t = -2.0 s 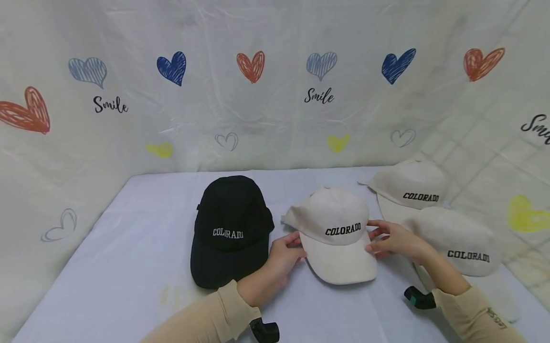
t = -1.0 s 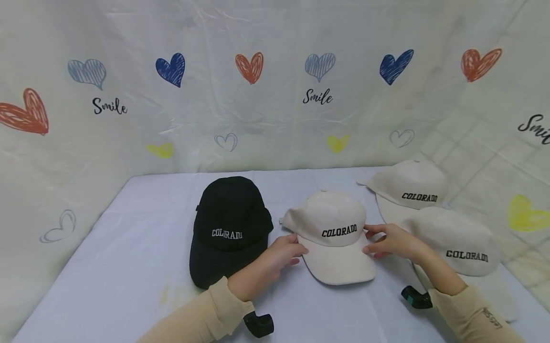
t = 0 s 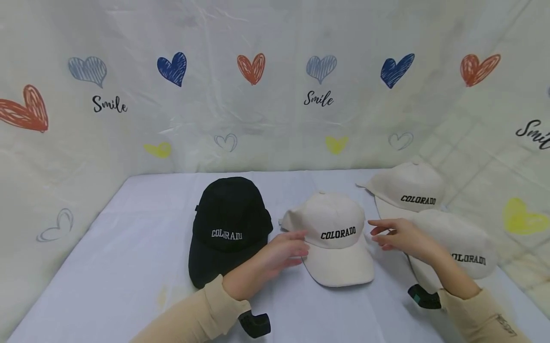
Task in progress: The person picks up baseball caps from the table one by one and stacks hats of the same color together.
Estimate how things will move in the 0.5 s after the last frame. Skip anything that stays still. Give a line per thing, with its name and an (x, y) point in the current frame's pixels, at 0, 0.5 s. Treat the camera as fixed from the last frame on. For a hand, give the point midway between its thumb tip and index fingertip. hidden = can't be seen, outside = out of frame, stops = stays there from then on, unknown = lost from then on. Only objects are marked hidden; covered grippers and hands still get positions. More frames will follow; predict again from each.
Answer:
left hand: (317, 241) (342, 233)
right hand: (378, 232) (396, 221)

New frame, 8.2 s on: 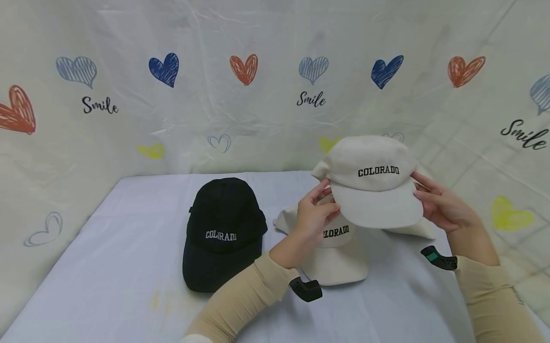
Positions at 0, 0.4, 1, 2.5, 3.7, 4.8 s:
white COLORADO baseball cap: (371, 180) (359, 177) (337, 170) (322, 191) (324, 206) (329, 219)
left hand: (343, 192) (331, 189) (312, 184) (301, 207) (302, 225) (306, 235)

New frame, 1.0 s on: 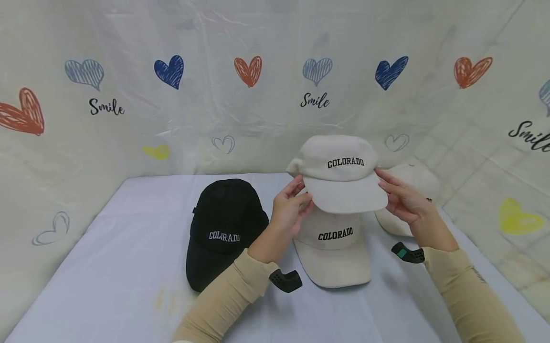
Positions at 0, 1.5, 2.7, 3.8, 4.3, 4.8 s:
white COLORADO baseball cap: (340, 171) (329, 193) (331, 206) (337, 220) (336, 222) (337, 226)
left hand: (315, 185) (304, 208) (306, 226) (309, 237) stops

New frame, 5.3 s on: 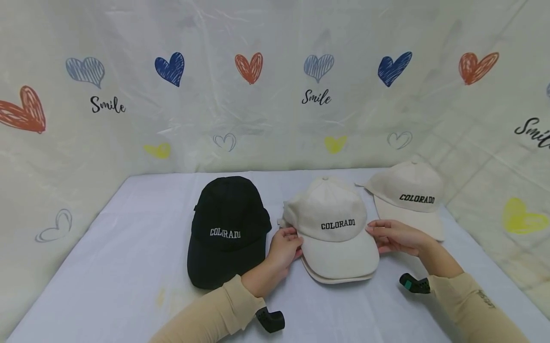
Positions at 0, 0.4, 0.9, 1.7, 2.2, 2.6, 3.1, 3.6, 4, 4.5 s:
left hand: (308, 234) (307, 234) (309, 236) (307, 238) (311, 231) (338, 209) (377, 209) (404, 212) (414, 209) (408, 211)
right hand: (375, 233) (375, 235) (374, 239) (376, 236) (390, 220) (404, 211) (426, 198) (445, 195) (452, 201) (456, 208)

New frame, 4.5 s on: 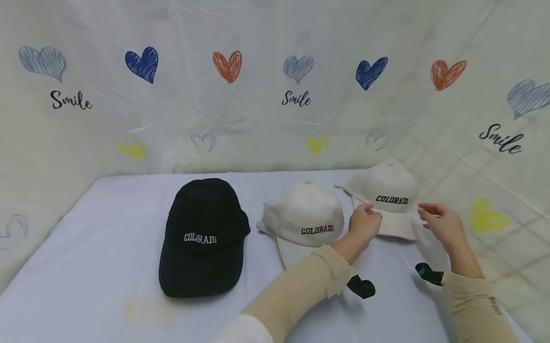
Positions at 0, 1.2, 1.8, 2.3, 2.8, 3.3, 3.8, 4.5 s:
white cap with bold COLORADO lettering: (387, 198) (386, 197) (387, 198) (389, 199) (394, 199) (403, 194) (405, 188) (404, 183)
left hand: (385, 212) (369, 208) (371, 208) (374, 208) (376, 207) (380, 205) (377, 203) (377, 198)

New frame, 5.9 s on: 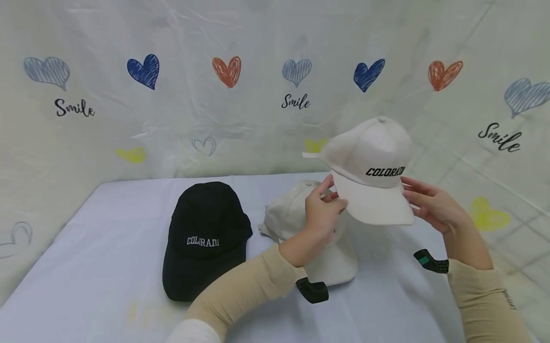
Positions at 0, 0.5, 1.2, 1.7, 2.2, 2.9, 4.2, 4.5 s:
white cap with bold COLORADO lettering: (371, 170) (357, 167) (332, 167) (318, 173) (312, 181) (311, 188) (308, 191) (308, 191)
left hand: (348, 187) (333, 186) (308, 187) (296, 195) (292, 203) (292, 211) stops
right hand: (411, 185) (397, 183) (374, 182) (362, 188) (356, 194) (355, 200) stops

